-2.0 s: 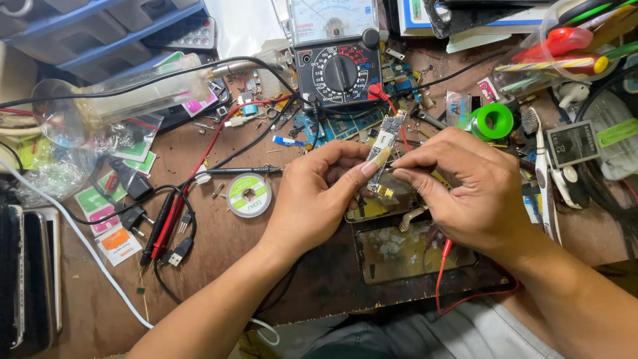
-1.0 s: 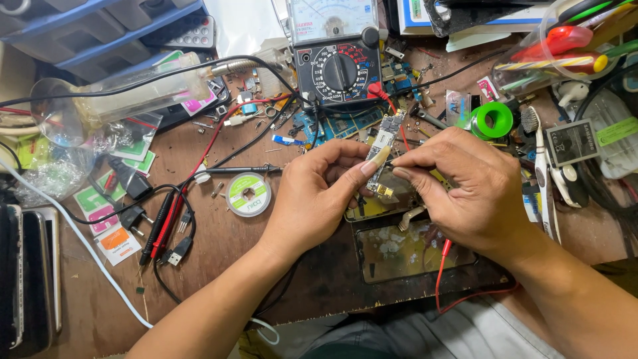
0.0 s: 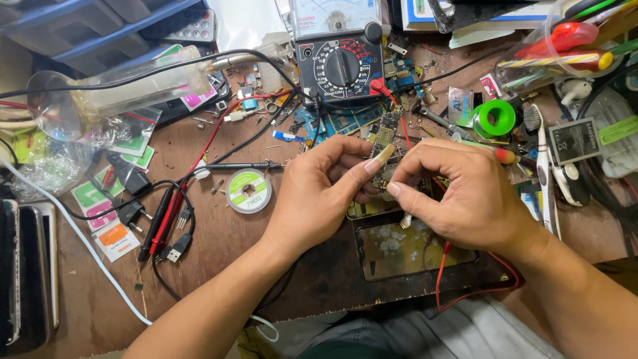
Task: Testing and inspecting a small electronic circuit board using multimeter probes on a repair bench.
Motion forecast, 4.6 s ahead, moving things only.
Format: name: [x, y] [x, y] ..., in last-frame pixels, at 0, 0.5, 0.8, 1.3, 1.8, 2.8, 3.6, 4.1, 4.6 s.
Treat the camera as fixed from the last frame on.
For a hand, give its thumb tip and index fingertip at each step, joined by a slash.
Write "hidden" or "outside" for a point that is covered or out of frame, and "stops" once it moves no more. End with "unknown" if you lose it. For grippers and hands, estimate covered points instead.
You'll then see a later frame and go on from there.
right hand: [394, 186]/[399, 189] [386, 189]/[395, 191] [383, 183]/[395, 185] stops

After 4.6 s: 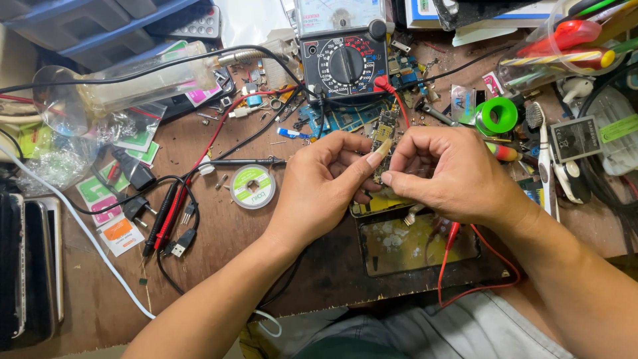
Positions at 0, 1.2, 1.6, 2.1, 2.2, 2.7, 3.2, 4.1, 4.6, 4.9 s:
small phone circuit board: [383, 145] [380, 137] [390, 147] [380, 159] [378, 158] [380, 168] stops
left hand: [378, 157]/[376, 157] [376, 150]/[373, 149] [380, 157]/[384, 136] [378, 143]/[384, 159] [374, 142]/[385, 158] [375, 148]/[386, 165] [376, 151]/[376, 170] [378, 154]/[377, 169] [379, 154]/[378, 171] [378, 152]/[383, 167]
right hand: [385, 177]/[397, 179] [404, 176]/[399, 162] [443, 140]/[450, 115] [457, 188]/[438, 159] [461, 184]/[452, 165] [400, 205]/[394, 198] [404, 203]/[408, 198] [399, 173]/[417, 156] [401, 165]/[396, 150] [410, 154]/[412, 158]

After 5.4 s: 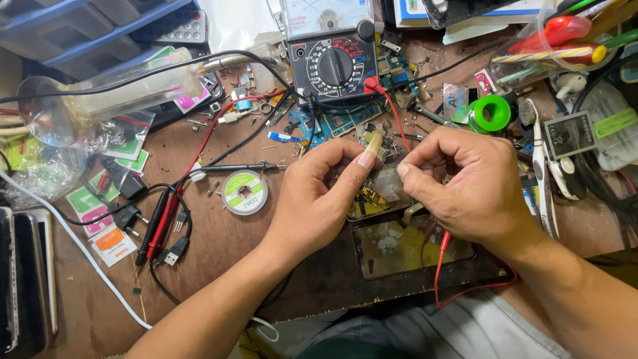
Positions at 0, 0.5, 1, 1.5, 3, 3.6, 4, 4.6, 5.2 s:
small phone circuit board: [375, 168] [378, 170] [368, 159] [363, 152] [369, 155] stops
left hand: [369, 156]/[374, 172] [374, 160]/[377, 174] [361, 147]/[360, 163] [357, 141]/[358, 162] stops
right hand: [405, 169]/[408, 170] [393, 163]/[399, 167] [376, 154]/[386, 160] [370, 146]/[373, 149] [394, 136]/[396, 143] [397, 131]/[399, 139] [398, 129]/[400, 140] [389, 132]/[389, 134] [387, 136]/[386, 134]

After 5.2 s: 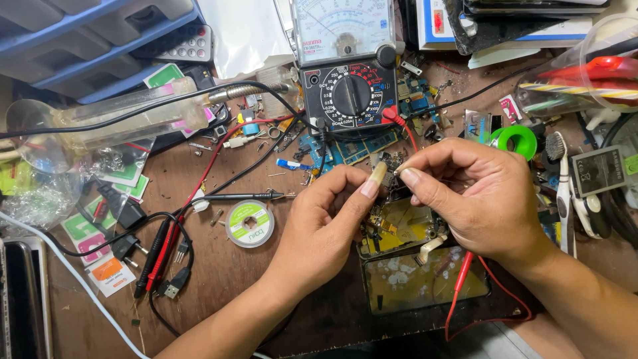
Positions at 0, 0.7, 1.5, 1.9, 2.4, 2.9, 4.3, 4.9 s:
small phone circuit board: [385, 193] [386, 182] [400, 208] [399, 210] [405, 211] [399, 217] [395, 216] [399, 213]
left hand: [376, 183]/[376, 202] [375, 186]/[382, 188] [385, 199]/[393, 203] [384, 202]/[396, 204] [384, 203]/[397, 199] [387, 203]/[399, 205] stops
right hand: [405, 174]/[404, 170] [408, 208]/[404, 194] [422, 257]/[391, 236] [414, 259]/[385, 234] [414, 230]/[388, 231] [405, 248]/[383, 234] [406, 246]/[382, 230] [404, 245]/[382, 229]

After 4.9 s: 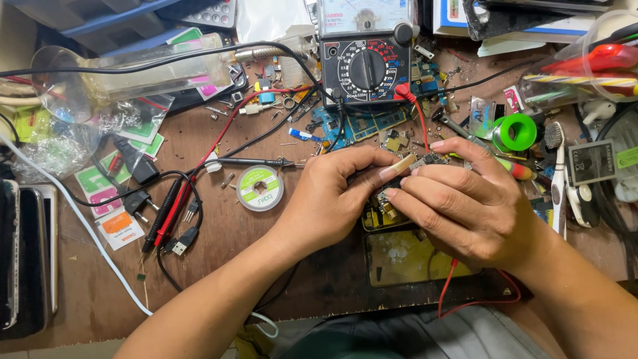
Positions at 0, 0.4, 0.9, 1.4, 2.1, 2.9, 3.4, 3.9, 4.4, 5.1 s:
right hand: [412, 206]/[391, 192] [408, 205]/[393, 196] [413, 209]/[395, 200] [414, 210]/[393, 201] [417, 212]/[394, 200] [412, 211]/[391, 200] [412, 217]/[389, 203] [402, 216]/[387, 204] [409, 213]/[390, 202] [411, 212]/[391, 201]

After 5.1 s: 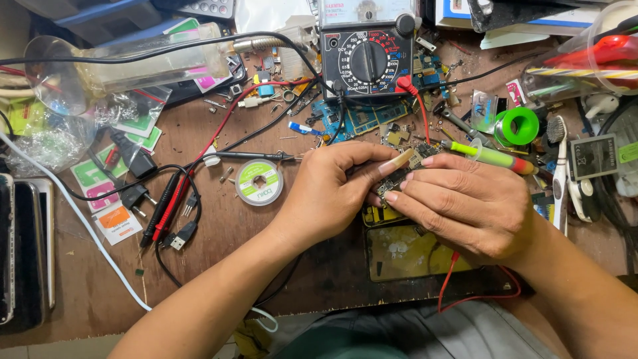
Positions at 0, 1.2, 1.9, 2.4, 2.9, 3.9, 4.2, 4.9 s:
small phone circuit board: [402, 171] [401, 160] [402, 159] [397, 140] [398, 140] [399, 148] [401, 146] [400, 138]
left hand: [393, 164]/[404, 168] [388, 157]/[399, 150] [387, 155]/[400, 151] [390, 158]/[383, 138] [395, 159]/[385, 151] [398, 163]/[385, 160] [398, 163]/[387, 153] [399, 158]/[383, 138]
right hand: [413, 206]/[392, 195] [409, 207]/[388, 191] [409, 196]/[399, 185] [430, 180]/[411, 183] [429, 185]/[411, 186] [435, 217]/[412, 196] [433, 192]/[415, 192] [417, 170]/[455, 125]

